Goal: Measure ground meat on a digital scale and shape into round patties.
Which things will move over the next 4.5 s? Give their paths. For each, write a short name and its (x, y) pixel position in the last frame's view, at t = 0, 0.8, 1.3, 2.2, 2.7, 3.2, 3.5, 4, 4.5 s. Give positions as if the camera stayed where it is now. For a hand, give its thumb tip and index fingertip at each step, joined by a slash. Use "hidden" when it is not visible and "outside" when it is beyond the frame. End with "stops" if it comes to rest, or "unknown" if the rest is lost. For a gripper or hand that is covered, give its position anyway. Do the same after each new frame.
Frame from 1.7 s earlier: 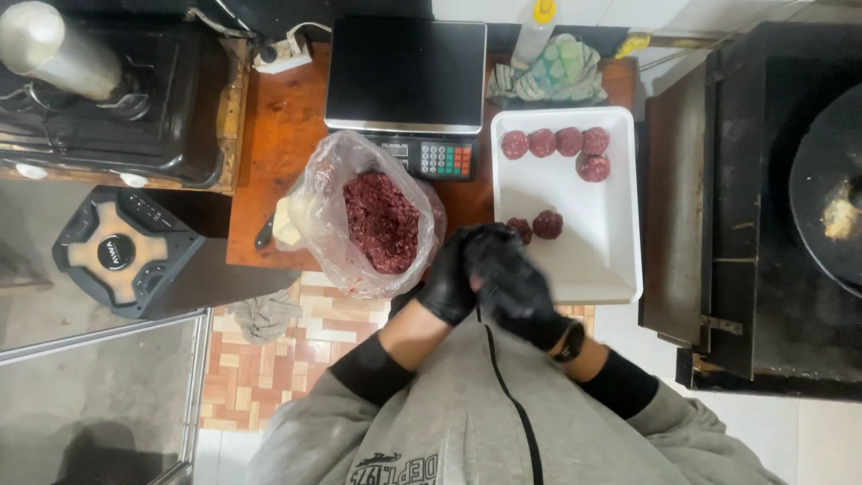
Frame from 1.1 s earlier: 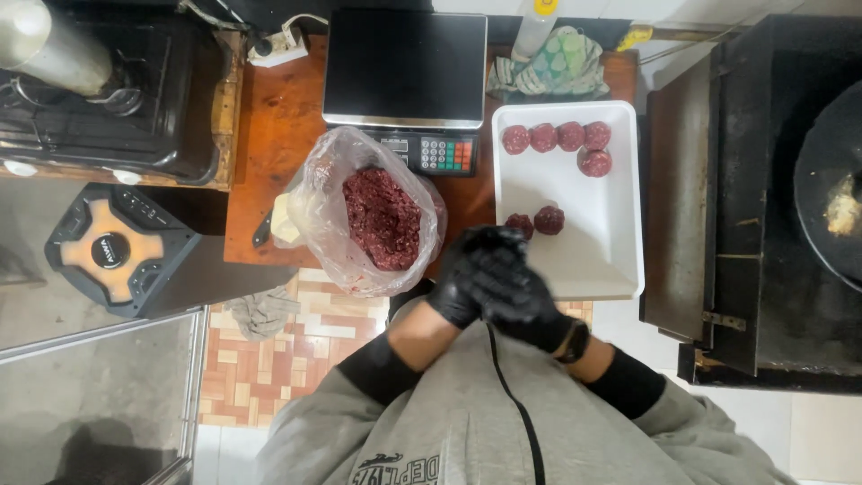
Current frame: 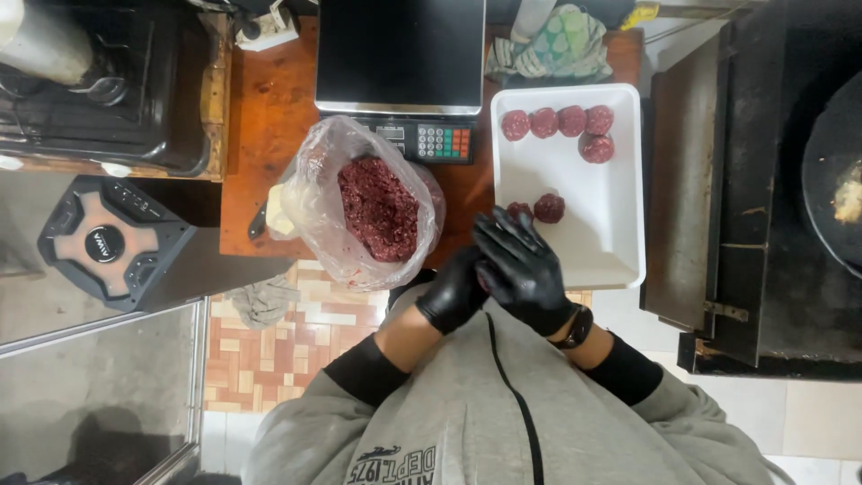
ground meat ball: (482, 278) (482, 264) (482, 255) (473, 265) (469, 271) (482, 281) (480, 278) (477, 272) (474, 267)
left hand: (484, 252)/(506, 246) (464, 232)/(493, 234) (470, 235)/(494, 238) (470, 241)/(493, 230) (485, 247)/(506, 231) (476, 244)/(499, 239) (449, 243)/(483, 241) (506, 250)/(499, 237) (470, 229)/(506, 227)
right hand: (483, 261)/(479, 230) (463, 276)/(452, 236) (465, 308)/(438, 294) (459, 277)/(446, 244) (483, 279)/(468, 247) (474, 268)/(462, 227) (466, 279)/(454, 242) (472, 285)/(463, 264) (488, 275)/(477, 258)

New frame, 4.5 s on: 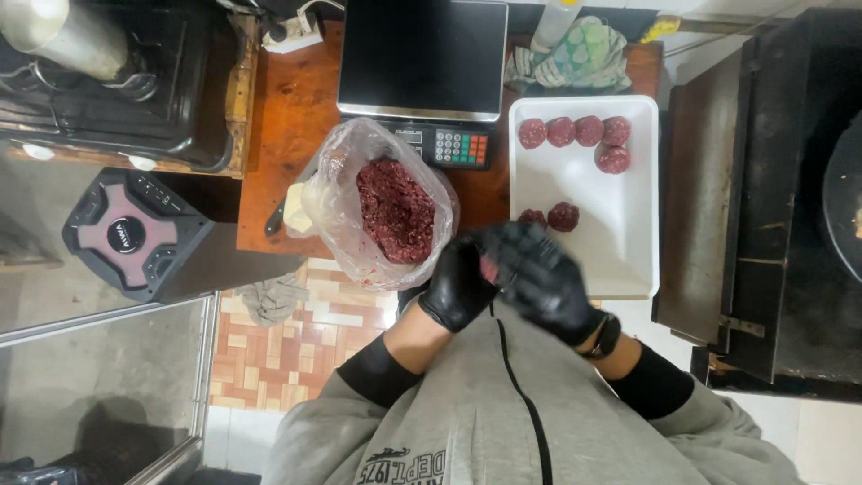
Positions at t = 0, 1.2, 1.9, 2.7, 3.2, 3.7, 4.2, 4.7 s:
ground meat ball: (489, 268) (485, 284) (489, 272) (493, 260) (491, 271) (557, 209) (565, 160) (583, 156)
left hand: (486, 230)/(523, 229) (558, 239)/(590, 238) (497, 252)/(519, 241) (484, 228)/(507, 226) (500, 253)/(520, 251) (549, 185)/(547, 204) (563, 149)/(553, 159) (547, 199)/(551, 195)
right hand: (503, 277)/(493, 259) (504, 281)/(492, 259) (513, 259)/(531, 242) (523, 266)/(508, 225) (468, 278)/(482, 213) (596, 301)/(598, 266) (645, 323)/(644, 294) (565, 222)/(571, 196)

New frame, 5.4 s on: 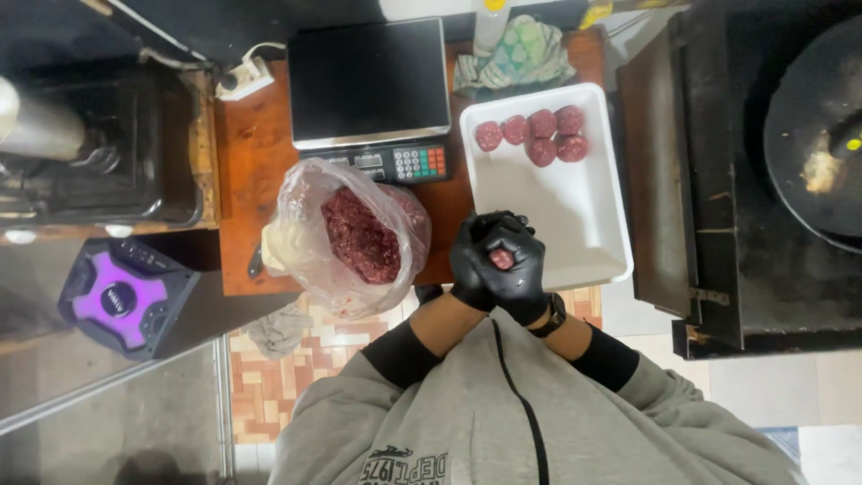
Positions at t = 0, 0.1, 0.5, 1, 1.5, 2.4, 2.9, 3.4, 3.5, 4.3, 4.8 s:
ground meat ball: (501, 257) (520, 254) (492, 283) (482, 300) (482, 308) (484, 290) (479, 267) (479, 276) (471, 274) (466, 261) (474, 273)
left hand: (475, 216)/(504, 223) (480, 218)/(510, 222) (489, 227)/(524, 233) (470, 222)/(515, 216) (480, 223)/(525, 225) (468, 222)/(503, 215) (459, 216)/(499, 209) (451, 220)/(493, 209) (446, 220)/(486, 207) (459, 221)/(493, 213) (462, 235)/(487, 229)
right hand: (474, 257)/(486, 251) (483, 245)/(497, 250) (460, 288)/(484, 260) (457, 284)/(470, 268) (461, 295)/(476, 279) (458, 278)/(466, 255) (471, 247)/(471, 249) (468, 263)/(465, 246) (443, 306)/(437, 260) (451, 261)/(458, 243) (455, 258)/(448, 227)

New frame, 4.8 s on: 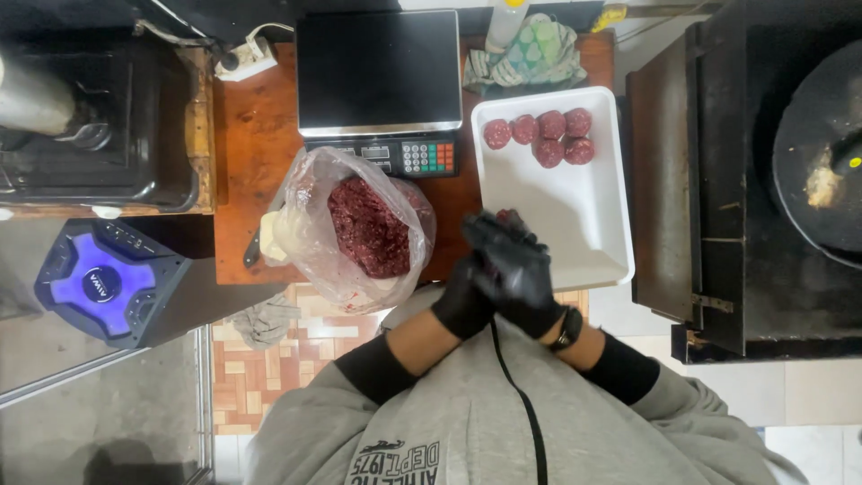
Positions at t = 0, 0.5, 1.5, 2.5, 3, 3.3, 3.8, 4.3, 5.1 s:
ground meat ball: (492, 273) hidden hidden hidden (380, 314) (387, 372) (400, 483) (458, 365) (513, 250)
left hand: (477, 234)/(503, 229) (464, 237)/(479, 227) (477, 258)/(475, 242) (423, 226)/(429, 201) (332, 332)/(355, 298) outside (332, 469)/(345, 415) (446, 305)/(467, 285) (504, 223)/(524, 222)
right hand: (475, 258)/(470, 226) (463, 263)/(450, 239) (459, 273)/(447, 240) (406, 314)/(364, 295) unknown

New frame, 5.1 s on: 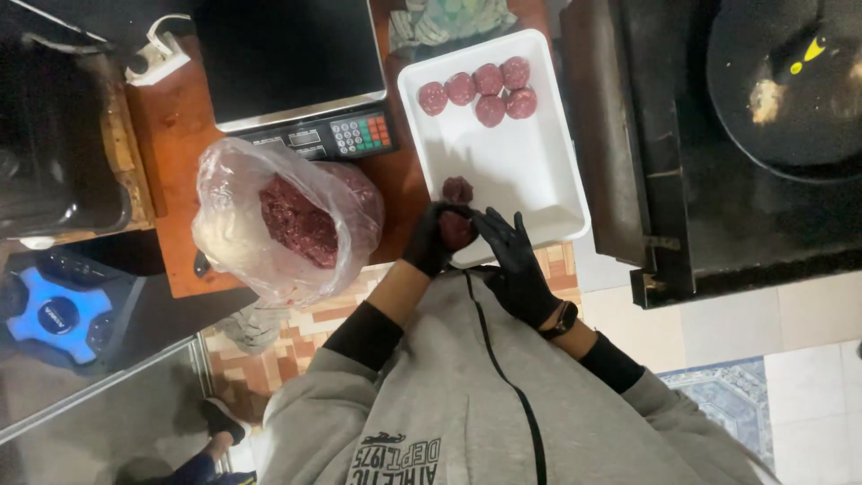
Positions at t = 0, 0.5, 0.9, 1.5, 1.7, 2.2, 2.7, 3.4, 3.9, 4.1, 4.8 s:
ground meat ball: (455, 229) (458, 188) (460, 158) (462, 116) (460, 100) (472, 113) (471, 123) stops
ground meat ball: (457, 190) (457, 190) (457, 190) (457, 190) (458, 189) (461, 188) (465, 187) (426, 259) (280, 455) outside outside
left hand: (445, 201)/(465, 198) (458, 177)/(490, 168) (476, 187)/(476, 193) (468, 113)/(458, 103) (465, 113)/(461, 107) (490, 109)/(458, 101) (430, 199)/(441, 191) (384, 233)/(409, 226) (246, 440)/(244, 423) outside outside
right hand: (474, 270)/(476, 220) (482, 186)/(478, 162) (462, 184)/(455, 179) (527, 203)/(515, 186) (527, 195)/(515, 179) (457, 207)/(464, 179) (454, 194)/(462, 178) (392, 272)/(396, 266) outside outside outside

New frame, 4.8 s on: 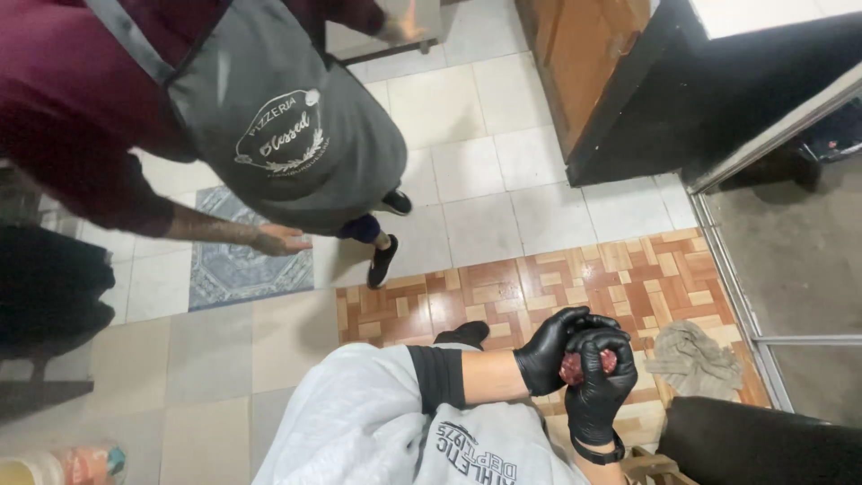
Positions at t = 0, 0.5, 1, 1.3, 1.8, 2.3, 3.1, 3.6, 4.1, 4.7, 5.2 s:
ground meat ball: (586, 365) (588, 342) (589, 347) (580, 309) (557, 288) (558, 302) outside outside outside hidden hidden
left hand: (586, 312)/(613, 326) (611, 303)/(628, 317) (621, 319)/(635, 328) (608, 309)/(619, 318) (593, 292)/(602, 302) (594, 314)/(607, 326) outside outside outside outside outside
right hand: (583, 341)/(589, 348) (604, 317)/(602, 330) (628, 332)/(613, 336) (569, 274)/(577, 281) (539, 248)/(553, 254) (539, 264)/(553, 262) outside outside outside outside outside

